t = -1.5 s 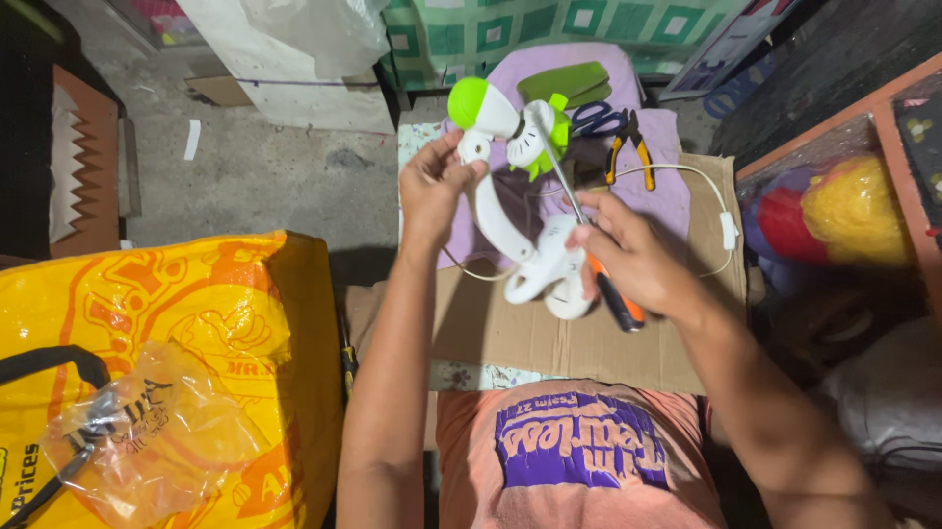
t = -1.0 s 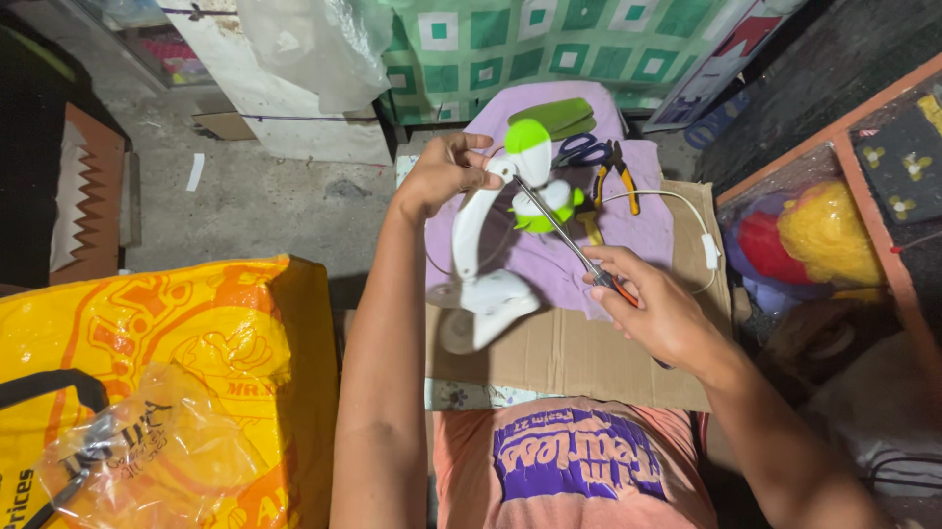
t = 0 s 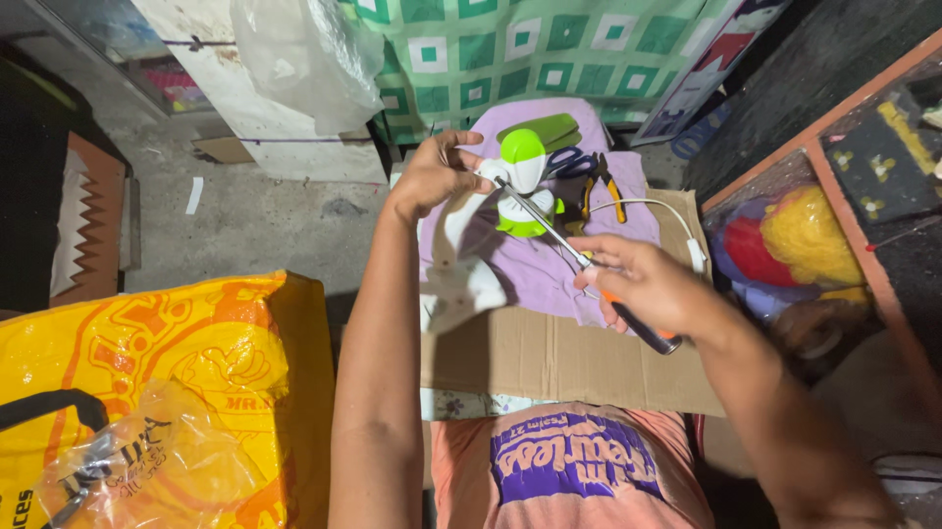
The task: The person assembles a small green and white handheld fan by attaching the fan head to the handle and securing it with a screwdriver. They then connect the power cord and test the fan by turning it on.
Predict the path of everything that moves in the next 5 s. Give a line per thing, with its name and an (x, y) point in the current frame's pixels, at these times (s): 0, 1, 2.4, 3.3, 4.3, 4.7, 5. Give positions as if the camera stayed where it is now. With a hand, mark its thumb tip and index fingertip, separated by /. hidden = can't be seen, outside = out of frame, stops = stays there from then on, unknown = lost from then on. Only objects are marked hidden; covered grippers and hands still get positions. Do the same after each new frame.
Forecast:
green and white clip fan: (462, 217) (490, 218) stops
orange and black screwdriver: (586, 264) (589, 295) (591, 296) (582, 274) (585, 302) (565, 303) (568, 290)
left hand: (480, 187)/(479, 140) (504, 215)/(507, 177) (506, 220)/(509, 194) stops
right hand: (589, 275)/(572, 246) (579, 294)/(575, 281) (561, 259)/(546, 263) (551, 244)/(557, 231) (537, 232)/(540, 234) (534, 221)/(523, 233) (530, 212)/(522, 222)

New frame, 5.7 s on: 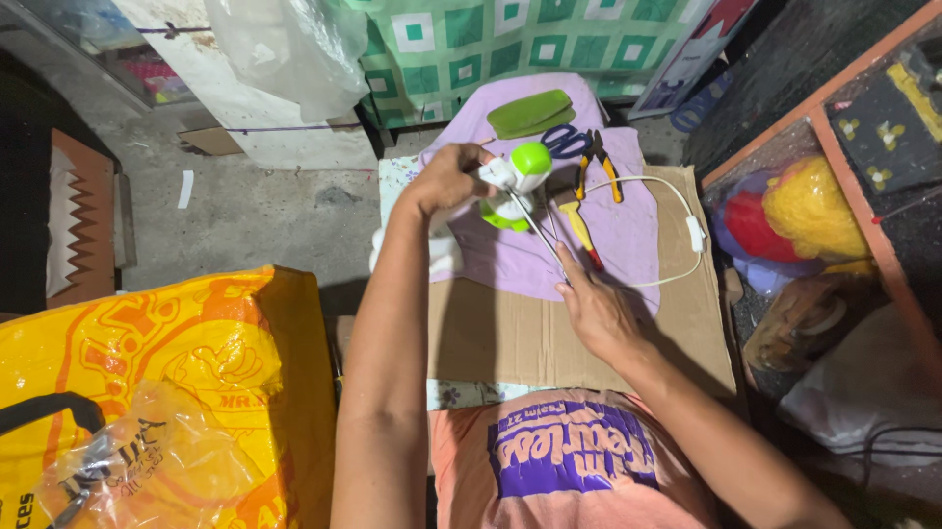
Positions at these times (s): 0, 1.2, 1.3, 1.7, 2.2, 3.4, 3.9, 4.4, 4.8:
orange and black screwdriver: (565, 269) (554, 268) (548, 271) (563, 262) (556, 265) (560, 261) (567, 254) (564, 259) (552, 255)
left hand: (492, 194)/(497, 170) (487, 185)/(492, 164) (487, 185)/(492, 164) (483, 187)/(487, 165) (481, 187)/(484, 165) stops
right hand: (561, 290)/(564, 246) (554, 292)/(553, 251) (548, 292)/(541, 264) (563, 275)/(567, 247) (566, 265)/(543, 266) (558, 282)/(555, 258) (570, 271)/(578, 257) (577, 260)/(564, 271) (580, 254)/(550, 247)

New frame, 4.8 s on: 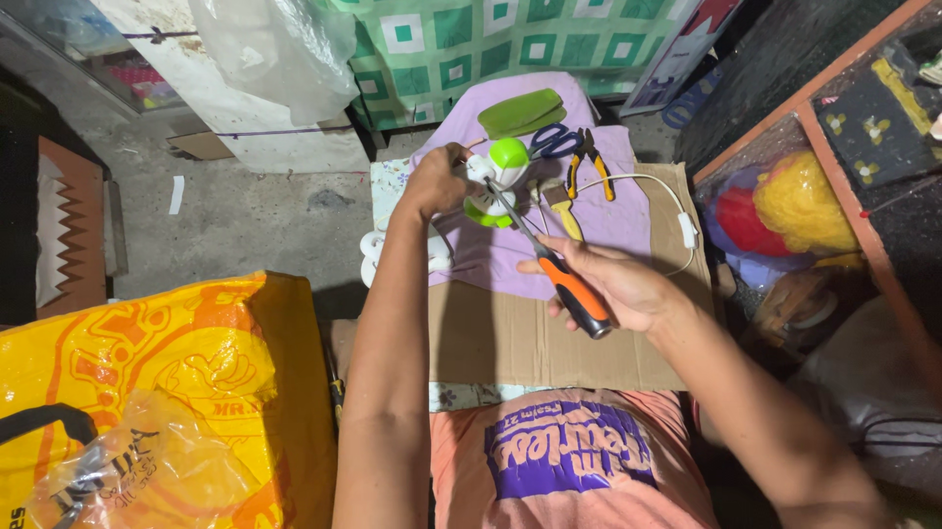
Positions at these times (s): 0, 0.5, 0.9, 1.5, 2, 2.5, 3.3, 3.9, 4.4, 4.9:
green and white clip fan: (459, 197) (454, 194) (451, 191) (454, 194) (453, 191) (457, 195) (458, 194) (459, 199) (457, 194) (407, 183)
orange and black screwdriver: (545, 256) (563, 251) (553, 245) (551, 256) (551, 250) (549, 258) (549, 256) (550, 261) (549, 270) (573, 280)
left hand: (481, 193)/(471, 163) (472, 189)/(463, 161) (471, 187)/(462, 162) (472, 188)/(458, 161) (473, 189)/(458, 160) (475, 193)/(464, 164) (477, 193)/(467, 163) (481, 193)/(469, 160) (476, 191)/(463, 160) (416, 130)/(410, 122)
right hand: (573, 255)/(543, 248) (573, 281)/(573, 243) (577, 257)/(558, 251) (559, 276)/(563, 251) (575, 261)/(563, 262) (555, 279)/(561, 254) (560, 280)/(561, 247) (559, 276)/(550, 251) (562, 291)/(557, 269) (587, 300)/(588, 279)

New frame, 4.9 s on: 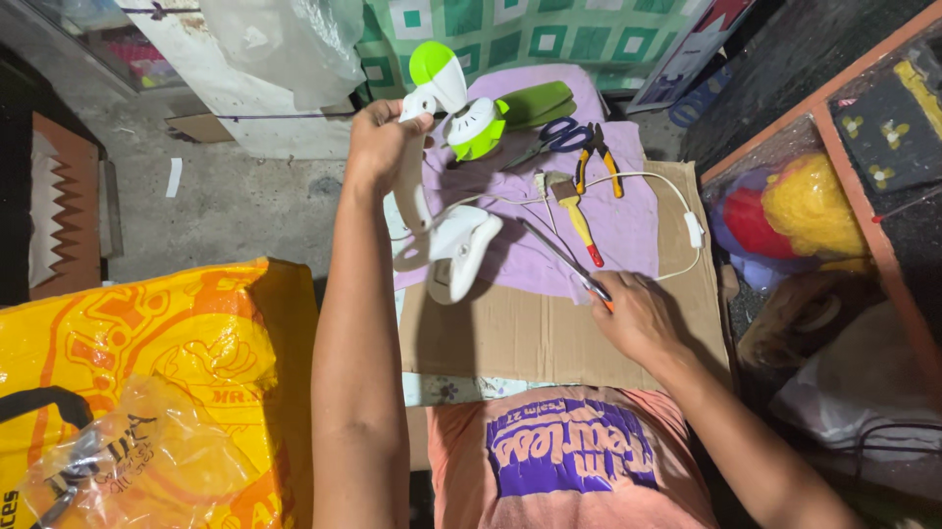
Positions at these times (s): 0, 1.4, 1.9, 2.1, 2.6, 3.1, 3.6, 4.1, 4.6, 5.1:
green and white clip fan: (415, 173) (520, 230) (542, 178) (537, 178) (526, 169) (542, 177) (547, 177) (457, 224) (480, 255) (482, 257)
orange and black screwdriver: (587, 279) (545, 269) stops
left hand: (426, 118)/(420, 110) (484, 238)/(485, 206) (474, 244)/(453, 235) (523, 267)/(482, 258) (525, 264)/(515, 248) (533, 262)/(505, 244) (460, 193)/(442, 174) (467, 205)/(458, 170) (520, 222)/(512, 209) (521, 222)/(519, 211)
right hand: (594, 298)/(596, 277) (531, 286)/(516, 254) (528, 224)/(527, 189) (520, 224)/(523, 188) (538, 250)/(548, 207) (541, 266)/(543, 245) (575, 274)/(576, 233) (542, 259)/(575, 194) (526, 203)/(536, 155) (531, 204)/(542, 147)

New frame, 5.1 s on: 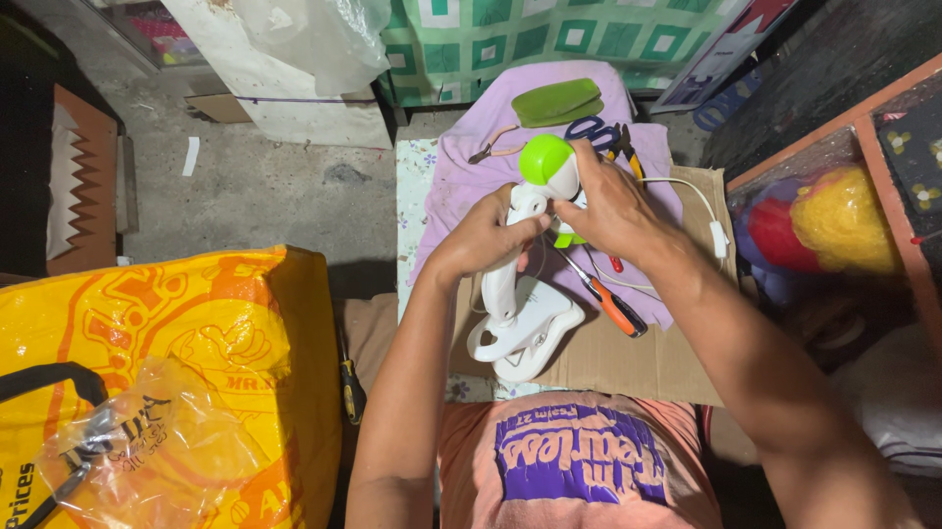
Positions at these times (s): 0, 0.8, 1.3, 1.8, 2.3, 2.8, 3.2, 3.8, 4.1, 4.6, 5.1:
green and white clip fan: (505, 257) (509, 261) (506, 269) (487, 253) (499, 262) (501, 220) (492, 217) (462, 214) (462, 213) (466, 226) (453, 206)
left hand: (547, 223)/(544, 211) (555, 227)/(557, 212) (553, 237)/(549, 230) (527, 224)/(543, 198) (516, 243)/(528, 213) (453, 270)/(457, 271) (477, 268)/(458, 262) (449, 275)/(453, 260) (447, 279)/(453, 262) (453, 291)/(453, 260) (449, 250)/(442, 220)
right hand: (557, 205)/(572, 147) (568, 193)/(563, 141) (568, 205)/(552, 148) (613, 158)/(587, 133) (617, 143)/(575, 135) (616, 130)/(589, 125) (608, 129)/(587, 123) (612, 146)/(588, 133) (601, 161)/(589, 127) (620, 171)/(598, 128) (612, 137)/(577, 100)

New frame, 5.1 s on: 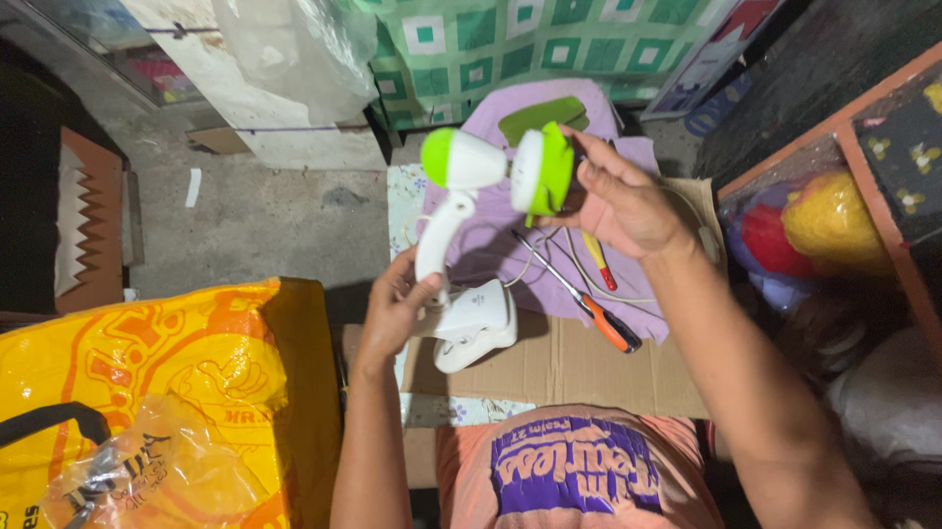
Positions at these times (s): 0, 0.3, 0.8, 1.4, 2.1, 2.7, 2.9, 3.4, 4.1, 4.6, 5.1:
green and white clip fan: (440, 235) (389, 224) (354, 211) (397, 293) (450, 265) (453, 237) (444, 224) (497, 228) (492, 211) (541, 204) (591, 189)
small yellow paintbrush with red tip: (595, 251) (595, 251) (570, 252) (602, 240) (559, 212) (505, 233) (499, 238) (517, 220) stops
left hand: (440, 277)/(433, 247) (391, 270)/(399, 254) (340, 252)/(369, 244) (378, 324)/(413, 307) (432, 298)/(462, 287) (440, 276)/(464, 273) (443, 269)/(457, 259) (493, 270)/(487, 248) (500, 250)/(486, 235) (548, 245)/(526, 210) (566, 266)/(590, 204)
right hand: (587, 165)/(553, 130) (607, 176)/(595, 163) (586, 284)/(598, 263) (623, 269)/(629, 258) (599, 220)/(597, 208) (537, 234)/(531, 226) (537, 240)/(532, 230) (558, 234)/(559, 225) (591, 252)/(585, 242) (598, 279)/(572, 265) (632, 243)/(592, 238)

